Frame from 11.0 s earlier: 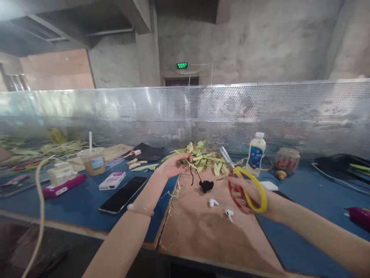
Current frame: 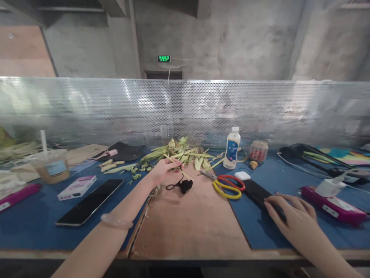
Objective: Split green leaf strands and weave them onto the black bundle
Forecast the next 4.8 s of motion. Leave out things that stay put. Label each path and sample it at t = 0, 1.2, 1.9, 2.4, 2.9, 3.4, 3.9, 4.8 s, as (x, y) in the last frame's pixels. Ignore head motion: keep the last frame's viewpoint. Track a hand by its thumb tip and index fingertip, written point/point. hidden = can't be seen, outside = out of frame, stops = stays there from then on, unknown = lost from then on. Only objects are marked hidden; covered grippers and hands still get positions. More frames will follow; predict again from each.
red and yellow scissors: (224, 185) (219, 183) (233, 183) stops
left hand: (180, 164)/(181, 165) (180, 163)/(181, 164) (179, 162)/(180, 164) (182, 166)/(183, 168) (175, 158)/(175, 161) (179, 159)/(178, 162) (182, 162)/(181, 163) (188, 167)/(185, 165)
right hand: (269, 206)/(268, 201) (223, 183)/(217, 180) (185, 171)/(184, 168) (189, 167)/(184, 164) (184, 174)/(179, 167) (186, 166)/(182, 168) (193, 161)/(192, 166) (191, 166)/(188, 170)

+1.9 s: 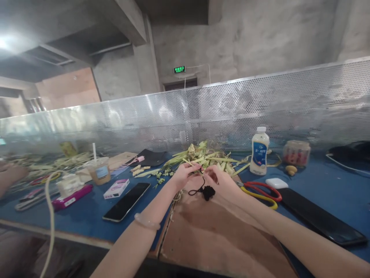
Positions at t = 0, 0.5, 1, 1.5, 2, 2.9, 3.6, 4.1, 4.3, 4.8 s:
left hand: (200, 166)/(201, 168) (204, 171)/(204, 173) (196, 162)/(196, 166) (200, 164)/(200, 167) (203, 166)/(203, 168) (209, 171)/(207, 170) (208, 167)/(207, 169) (207, 167)/(206, 168) (208, 168)/(206, 170) (209, 176)/(208, 178)
right hand: (207, 176)/(206, 173) (211, 172)/(206, 168) (206, 179)/(200, 172) (207, 171)/(204, 173) (214, 165)/(214, 171) (213, 171)/(210, 175) (212, 171)/(210, 175) (212, 172)/(210, 176) (211, 172)/(210, 176) (212, 176)/(209, 178)

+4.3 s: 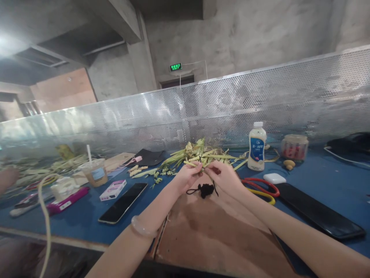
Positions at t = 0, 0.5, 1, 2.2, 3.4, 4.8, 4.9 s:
thin green leaf strands: (196, 165) (198, 172) (203, 176) (203, 177) (202, 172) stops
left hand: (204, 166)/(202, 167) (205, 174)/(204, 175) (208, 174)/(205, 176) (210, 177)/(206, 167) (210, 171)/(206, 163) (210, 172)/(208, 166) (212, 175)/(210, 169)
right hand: (207, 170)/(207, 174) (208, 174)/(206, 176) (209, 173)/(208, 173) (209, 167)/(211, 172) (210, 163)/(209, 165) stops

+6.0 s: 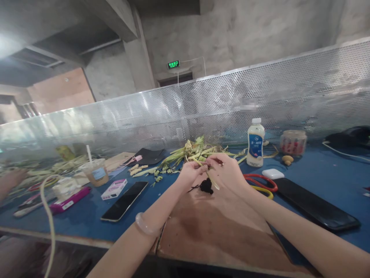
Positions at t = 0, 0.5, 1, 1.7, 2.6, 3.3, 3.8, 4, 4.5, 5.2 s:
black cord bundle: (206, 186) (205, 186) (205, 186) (206, 186) (213, 182) stops
thin green leaf strands: (206, 171) (201, 162) (197, 163) (204, 170) (209, 208) stops
left hand: (209, 167)/(209, 166) (200, 158)/(203, 157) unknown
right hand: (210, 160)/(207, 164) (206, 171)/(201, 172) (206, 166)/(204, 171) (210, 159)/(212, 164) (216, 190)/(217, 199) (221, 223)/(211, 208) (220, 200)/(213, 206) (218, 200)/(213, 203) (221, 205)/(222, 208) (214, 207)/(215, 209)

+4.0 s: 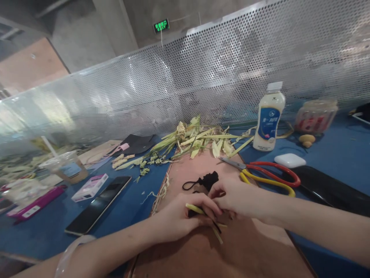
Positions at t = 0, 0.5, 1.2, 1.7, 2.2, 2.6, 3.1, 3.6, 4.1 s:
thin green leaf strands: (207, 217) (206, 217) (206, 217) (205, 219) (202, 220) (199, 225) (199, 222) (200, 222) (201, 218)
left hand: (214, 224)/(221, 218) (215, 224)/(216, 204) (213, 225)/(208, 177) (212, 228)/(208, 185) (209, 229)/(201, 182) (204, 230)/(209, 206) (200, 228)/(208, 200) (204, 228)/(205, 223) (208, 227)/(208, 217)
right hand: (217, 205)/(210, 208) (221, 214)/(223, 218) (211, 218)/(213, 219) (210, 209)/(212, 215) (209, 203)/(203, 211) (213, 206)/(205, 217) (211, 207)/(207, 218) (208, 204)/(205, 213) (214, 208)/(209, 217)

